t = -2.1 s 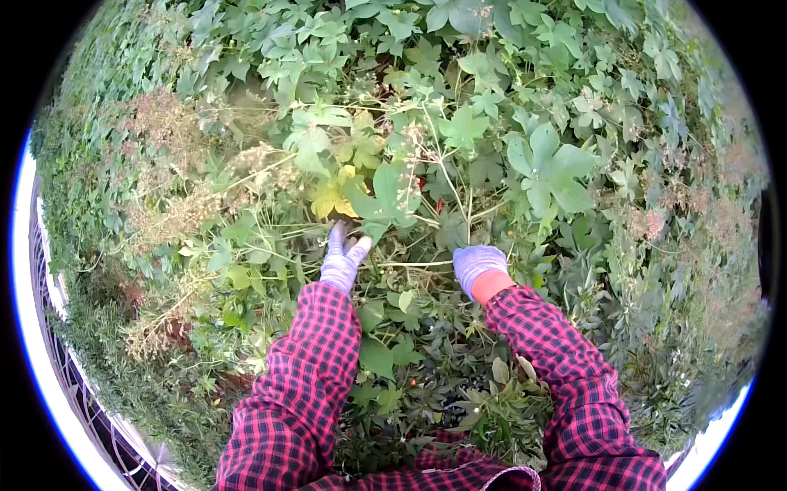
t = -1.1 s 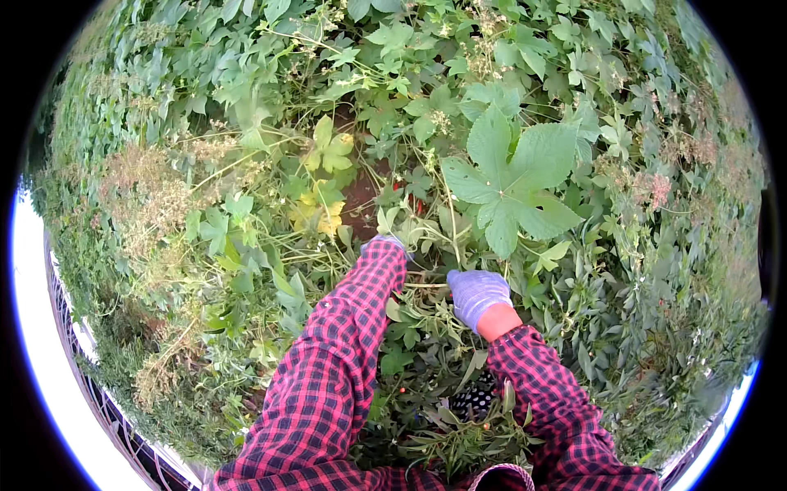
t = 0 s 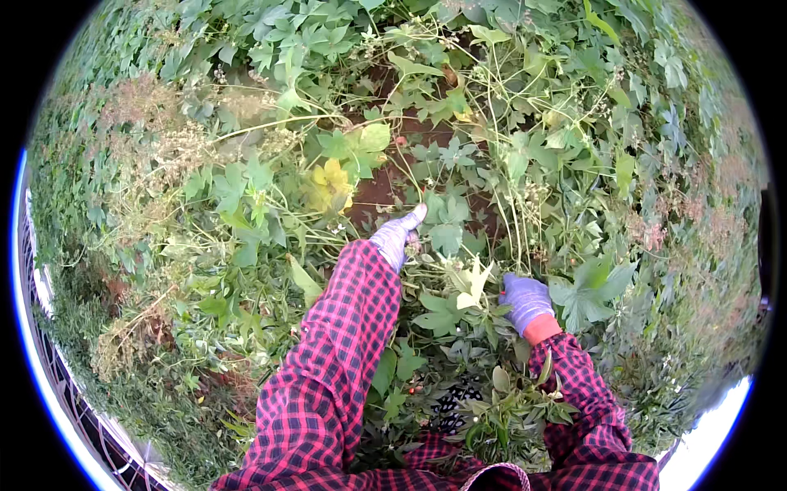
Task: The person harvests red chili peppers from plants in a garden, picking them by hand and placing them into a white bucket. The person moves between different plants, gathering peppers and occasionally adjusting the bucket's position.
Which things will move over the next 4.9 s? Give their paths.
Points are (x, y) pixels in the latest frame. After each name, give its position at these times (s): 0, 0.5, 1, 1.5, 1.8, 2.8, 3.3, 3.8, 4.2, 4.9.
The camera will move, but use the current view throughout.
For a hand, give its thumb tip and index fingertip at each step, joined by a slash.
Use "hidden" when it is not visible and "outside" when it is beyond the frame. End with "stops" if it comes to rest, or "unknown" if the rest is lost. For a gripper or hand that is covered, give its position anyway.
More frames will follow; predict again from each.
handful of red chili peppers: (455, 228) (477, 231) (454, 233) (440, 243) (469, 247) (435, 254) (413, 228) (383, 220) (381, 241) (414, 248)
sprig of red chili peppers: (413, 204) (413, 204) (413, 204) (413, 204) (413, 204) (413, 204) (413, 204) (368, 228) (363, 221) (372, 214)
tangled leafy vine: (473, 276) (453, 271) (431, 288) (432, 275) (448, 254) (417, 252) (402, 270) (359, 264) (379, 279) (379, 279)
left hand: (421, 213)/(421, 227) (411, 286)/(414, 285) (442, 281)/(448, 272) (439, 276)/(440, 270) (427, 210)/(406, 184) (386, 252)/(376, 239) (399, 267)/(402, 257) (359, 220)/(366, 212) (365, 224)/(367, 221) (371, 229)/(379, 229)
right hand: (505, 295)/(509, 288) (459, 231)/(460, 224) (440, 229)/(446, 226) (436, 257)/(445, 253) (463, 249)/(475, 240) (436, 254)/(439, 241) (409, 234)/(415, 230) (366, 183)/(357, 184) (369, 227)/(371, 230) (403, 232)/(402, 231)

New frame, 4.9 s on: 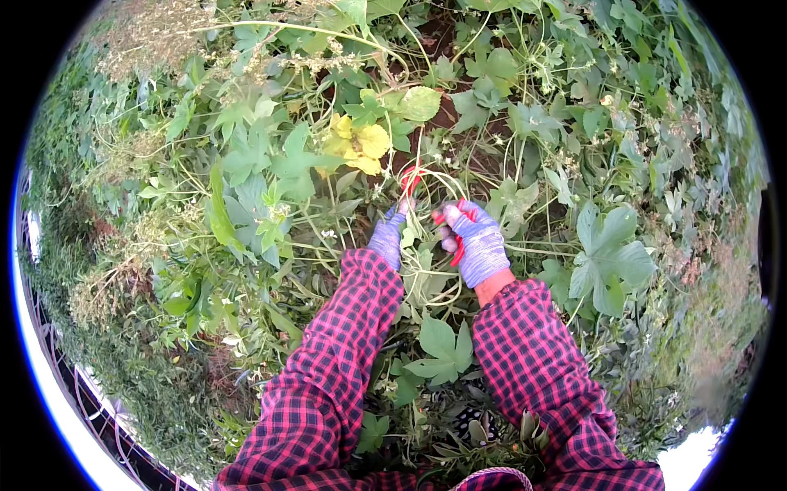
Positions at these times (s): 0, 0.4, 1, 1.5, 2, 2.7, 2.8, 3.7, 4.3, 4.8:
handful of red chili peppers: (456, 231) (458, 236) (472, 217) (460, 190) (465, 216) (467, 217) (467, 219) (470, 222) (473, 223) (458, 222)
sprig of red chili peppers: (409, 180) (413, 180) (421, 191) (451, 236) (432, 201) (438, 203) (436, 204) (434, 199) (436, 209) (451, 213)
left hand: (402, 199)/(409, 200) (401, 198)/(414, 199) (415, 209)/(413, 211) (437, 242)/(431, 241) (437, 232)/(422, 222) (437, 225)/(420, 212) (431, 226)/(425, 212) (414, 220)/(414, 210) (413, 228)/(417, 211) (434, 234)/(432, 225)
right hand: (447, 210)/(444, 208) (446, 218)/(447, 219) (481, 188)/(467, 193) (461, 198)/(452, 176) (462, 226)/(467, 209) (457, 201)/(453, 203) (458, 205)/(453, 206) (464, 212)/(463, 227) (460, 216)/(455, 211) (442, 223)/(444, 225)

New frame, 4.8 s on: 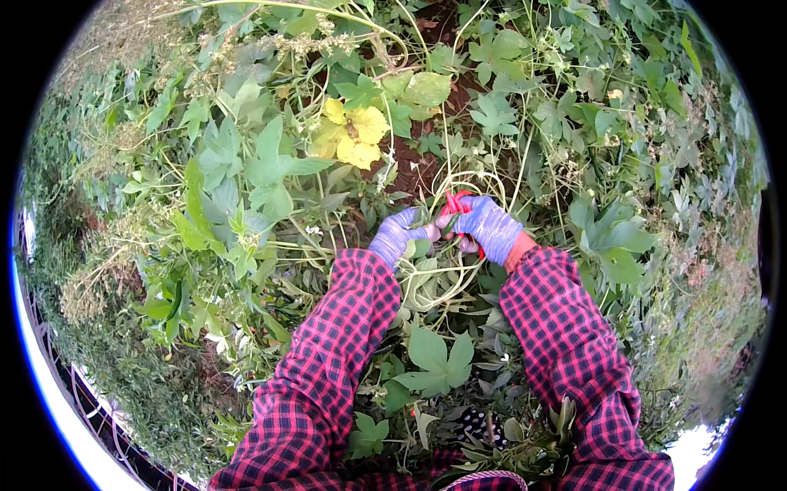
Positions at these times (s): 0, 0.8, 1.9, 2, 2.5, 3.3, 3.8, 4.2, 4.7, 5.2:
handful of red chili peppers: (460, 215) (541, 199) outside outside outside outside outside outside hidden hidden
left hand: (433, 226)/(432, 217) (427, 193)/(409, 168) outside outside outside outside outside outside (419, 481)/(416, 478) (416, 454)/(420, 442)
right hand: (443, 215)/(444, 218) (561, 188)/(534, 194) outside outside outside outside outside outside (337, 466)/(334, 449) (310, 442)/(309, 438)

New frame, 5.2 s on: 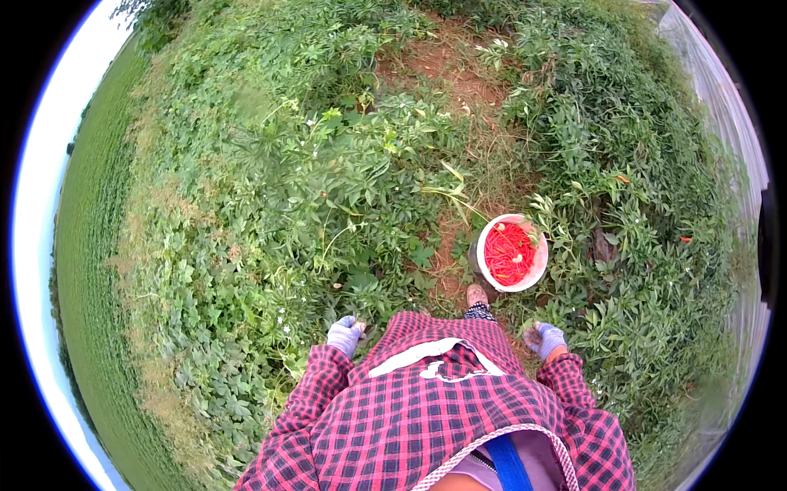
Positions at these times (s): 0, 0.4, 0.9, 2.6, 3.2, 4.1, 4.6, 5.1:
left hand: (361, 323)/(360, 321) (348, 369)/(333, 360) (364, 320)/(360, 330) (410, 250)/(410, 240) (434, 216)/(434, 198) (450, 279)/(455, 271) (456, 248)/(459, 242) (470, 247)/(466, 245)
right hand: (535, 322)/(531, 324) (483, 295)/(487, 287) (491, 243)/(494, 235) (421, 195)/(420, 191) (455, 200)/(449, 199) (519, 295)/(528, 302) (519, 294)/(521, 297) (529, 291)/(531, 297)

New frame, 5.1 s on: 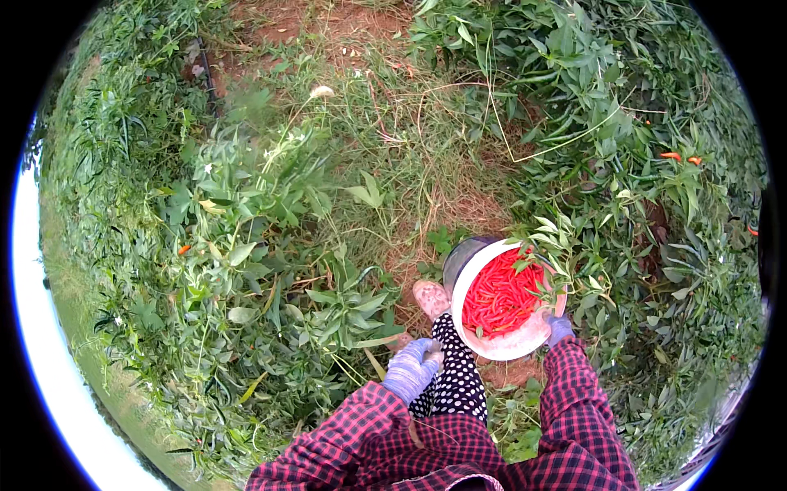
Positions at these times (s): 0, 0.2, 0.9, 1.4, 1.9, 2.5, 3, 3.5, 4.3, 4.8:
white bucket of red chili peppers: (507, 298) (503, 291) (490, 413) (484, 350) (458, 42) outside outside outside stops
left hand: (445, 354)/(439, 342) (461, 314)/(432, 286) (405, 418)/(378, 399) (292, 414)/(267, 374) (259, 101)/(241, 134) (172, 53)/(173, 67) (167, 39)/(172, 42) outside outside unknown
right hand: (548, 315)/(552, 317) (545, 321)/(553, 309) (570, 404)/(578, 382) (664, 370)/(673, 327) (621, 31)/(609, 23) outside outside outside outside outside

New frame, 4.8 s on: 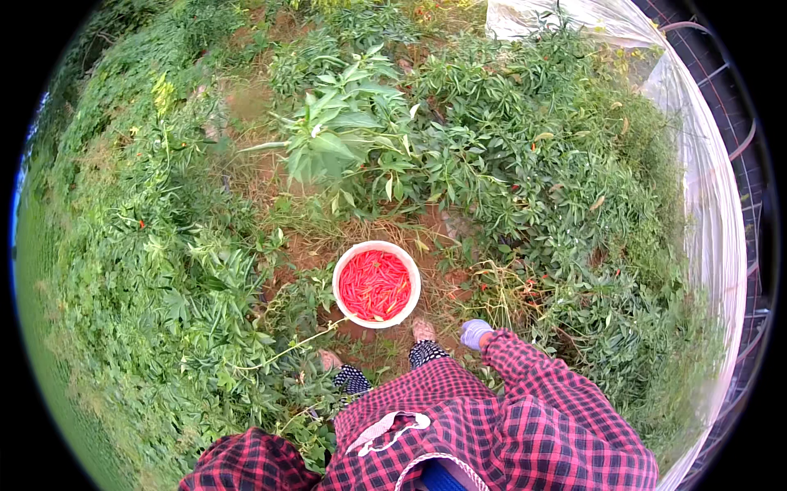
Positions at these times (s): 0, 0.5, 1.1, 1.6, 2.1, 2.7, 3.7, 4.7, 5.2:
orange chili pepper: hidden hidden (206, 411) (206, 411) (206, 411) (189, 377) (212, 415) (190, 444) (180, 427)
red chili pepper: hidden hidden hidden hidden hidden outside outside outside (205, 422)
right hand: (461, 337)/(463, 336) (427, 295)/(425, 288) (435, 312)/(434, 305) (238, 425)/(233, 419) (212, 406)/(205, 400) (193, 371)/(195, 369) (223, 413)/(227, 410) (200, 445)/(206, 443) (187, 428)/(197, 430)

